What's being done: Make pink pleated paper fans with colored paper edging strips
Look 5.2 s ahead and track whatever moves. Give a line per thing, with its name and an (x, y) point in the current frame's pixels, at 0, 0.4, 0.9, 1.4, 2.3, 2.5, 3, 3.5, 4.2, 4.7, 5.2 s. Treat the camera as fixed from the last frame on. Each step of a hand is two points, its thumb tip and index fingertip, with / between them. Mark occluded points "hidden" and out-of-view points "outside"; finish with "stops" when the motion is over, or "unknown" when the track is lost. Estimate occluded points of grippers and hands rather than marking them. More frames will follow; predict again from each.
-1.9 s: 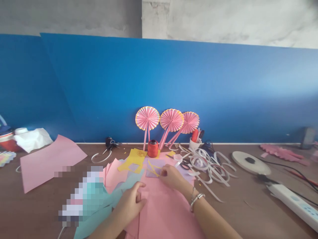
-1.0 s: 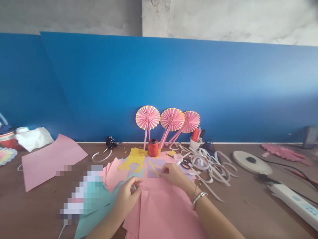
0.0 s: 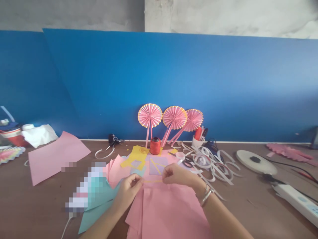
yellow paper strip: (153, 181) (156, 187) (155, 186) (159, 190) (160, 191) (160, 192) (160, 192) (159, 193) (160, 193) (149, 189) (149, 189)
left hand: (143, 179)/(142, 186) (146, 187)/(144, 192) (151, 185)/(146, 193) (150, 187)/(146, 191) (148, 189)/(147, 191) (147, 190)/(147, 192) (146, 190)/(147, 193) (145, 193)/(147, 191) (150, 191)/(157, 191) (166, 219)/(168, 217) (161, 212)/(167, 211)
right hand: (167, 182)/(164, 183) (171, 184)/(164, 185) (169, 181)/(161, 180) (176, 190)/(167, 182) (175, 193)/(166, 184) (175, 192)/(167, 184) (176, 193)/(167, 185) (177, 195)/(167, 185) (178, 193)/(168, 182) (169, 173)/(166, 175) (164, 175)/(160, 175)

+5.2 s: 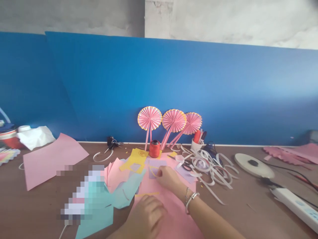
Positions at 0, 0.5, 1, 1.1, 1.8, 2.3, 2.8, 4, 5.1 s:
yellow paper strip: (154, 173) (151, 191) (158, 193) (158, 192) (159, 188) (162, 191) stops
left hand: (160, 218)/(167, 216) (144, 194)/(152, 183) (151, 194)/(154, 192) (150, 192)/(153, 194) (149, 193)/(151, 185) (156, 206)/(159, 200) (154, 206)/(158, 198) stops
right hand: (164, 179)/(159, 178) (171, 192)/(165, 194) (175, 191)/(167, 191) (175, 191)/(168, 191) (166, 188)/(166, 193) (169, 191)/(170, 194) stops

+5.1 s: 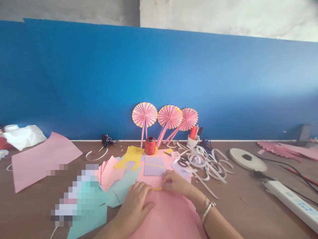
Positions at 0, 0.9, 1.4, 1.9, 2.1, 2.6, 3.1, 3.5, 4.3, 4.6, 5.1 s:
yellow paper strip: (157, 189) (158, 189) (159, 188) (162, 189) (163, 189) (163, 189) (141, 196) stops
yellow paper strip: (155, 165) (155, 165) (155, 165) (155, 165) (155, 165) (155, 165) (155, 165) (155, 165) (150, 164) (149, 165) (168, 183)
large pink paper sheet: (164, 214) (164, 214) (163, 214) (162, 214) (162, 215) (162, 215) (162, 215) (161, 212) (155, 215) stops
left hand: (149, 202)/(154, 194) (151, 204)/(156, 192) (152, 201)/(159, 191) (152, 201)/(158, 192) (151, 202)/(158, 192) (151, 201)/(158, 193) (151, 201)/(158, 192) (149, 200)/(154, 196) (142, 199)/(152, 191) (159, 225)/(169, 215) (159, 236)/(168, 219)
right hand: (165, 187)/(167, 190) (166, 187)/(168, 190) (168, 185)/(168, 189) (176, 186)/(178, 187) (177, 187)/(177, 186) (180, 187)/(178, 186) (185, 185)/(183, 181) (168, 168)/(164, 169) (158, 166)/(155, 166) (158, 166)/(153, 166) (175, 183)/(168, 185)

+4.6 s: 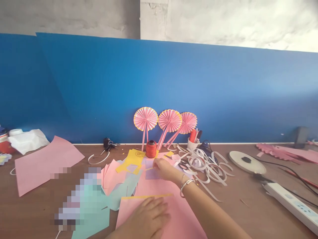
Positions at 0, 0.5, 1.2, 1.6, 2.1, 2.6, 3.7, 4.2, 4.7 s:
yellow paper strip: (151, 168) (169, 186) (174, 196) stops
left hand: (161, 228)/(171, 218) outside/(169, 222) (164, 214)/(167, 214) (165, 214)/(168, 215) (166, 212)/(168, 215) (168, 213)/(172, 209) (166, 214)/(174, 197) (165, 215)/(174, 201) (166, 216)/(173, 200)
right hand: (159, 169)/(154, 169) (176, 186)/(169, 187) (185, 196)/(178, 197) stops

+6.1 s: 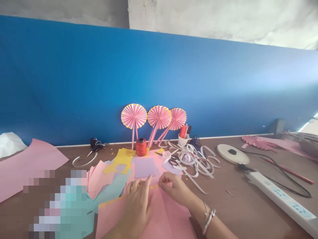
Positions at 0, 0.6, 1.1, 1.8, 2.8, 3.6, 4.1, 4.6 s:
yellow paper strip: (154, 187) (152, 186) (149, 190) (169, 191) stops
large pink paper sheet: (137, 216) (136, 217) (138, 215) (145, 213) (154, 218) stops
purple paper strip: hidden hidden hidden hidden (138, 188) (136, 188) (138, 190) (138, 195)
left hand: (149, 194)/(154, 179) (147, 188)/(149, 195) (148, 190)/(155, 188) (166, 220)/(167, 208) (157, 224)/(157, 202) (132, 184)/(128, 187) (131, 191)/(129, 196) (130, 196)/(130, 198)
right hand: (161, 184)/(160, 188) (163, 177)/(163, 182) (159, 158)/(152, 153) (163, 170)/(161, 170) (148, 189)/(144, 192) (149, 186)/(143, 192) (150, 190)/(142, 188) (150, 192)/(143, 188)

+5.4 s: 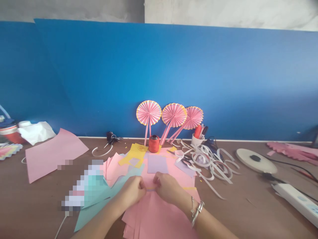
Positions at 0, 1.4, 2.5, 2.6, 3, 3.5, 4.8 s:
large pink paper sheet: (168, 214) (168, 214) (166, 207) stops
purple paper strip: (151, 189) (151, 192) (154, 182) (154, 182) (154, 182) hidden hidden
purple paper scrap: (185, 169) (185, 169) (185, 169) (185, 169) (183, 165) (167, 178) (154, 181)
left hand: (142, 191)/(143, 192) (140, 191)/(143, 188) (166, 217)/(163, 214) (167, 218)/(166, 212) (162, 210)/(163, 210) (157, 185)/(156, 172) (150, 173)/(149, 176)
right hand: (162, 188)/(155, 183) (165, 188)/(160, 182) (183, 168)/(179, 169) (183, 167)/(179, 169) (183, 168)/(179, 168) (164, 173)/(164, 179) (187, 161)/(182, 161)

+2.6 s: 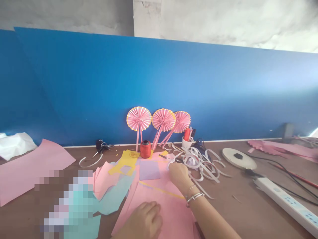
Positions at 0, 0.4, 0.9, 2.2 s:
purple paper scrap: (169, 166) (170, 169) (150, 184) (136, 188)
left hand: (160, 226)/(159, 220) (154, 218)/(156, 218) (148, 191)/(148, 178) (141, 180)/(141, 184)
right hand: (174, 171)/(171, 172) (175, 171)/(171, 171) (156, 179)/(155, 185) (178, 164)/(174, 165)

